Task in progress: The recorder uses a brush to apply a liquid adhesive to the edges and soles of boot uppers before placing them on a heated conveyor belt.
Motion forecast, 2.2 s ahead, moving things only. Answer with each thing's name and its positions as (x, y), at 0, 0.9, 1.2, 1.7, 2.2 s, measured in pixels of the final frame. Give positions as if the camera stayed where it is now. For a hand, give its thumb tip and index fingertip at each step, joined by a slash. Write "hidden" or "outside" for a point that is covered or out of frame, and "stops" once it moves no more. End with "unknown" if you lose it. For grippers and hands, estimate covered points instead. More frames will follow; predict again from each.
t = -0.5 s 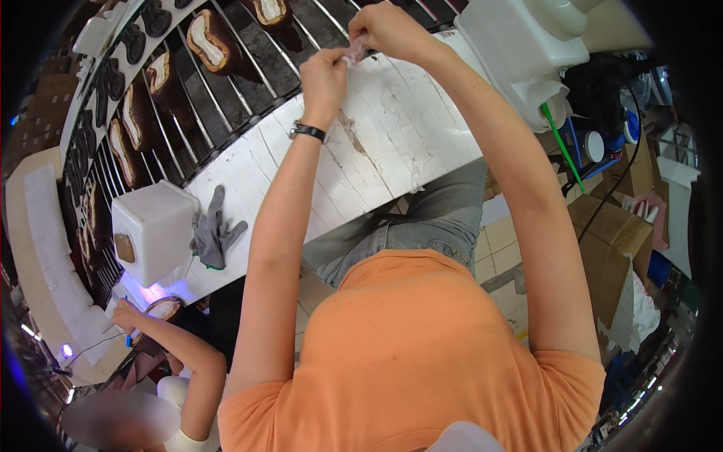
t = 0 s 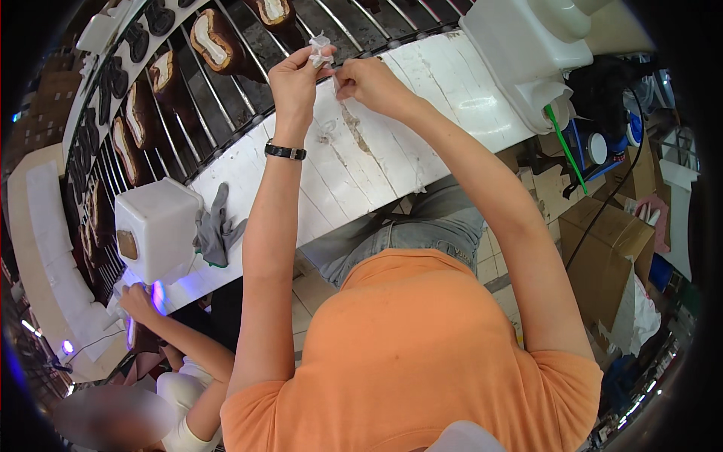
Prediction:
crumpled wad of whitish tape: (321, 51) (318, 71) (308, 61) (281, 79) (362, 83)
left hand: (320, 52)/(326, 45) (311, 76)/(321, 73) (306, 66)/(316, 61) (280, 78)/(284, 70) (348, 92)/(352, 72)
right hand: (339, 98)/(340, 87) (346, 88)/(340, 73) (334, 73)/(333, 67) (315, 68)/(316, 66) (386, 83)/(393, 82)

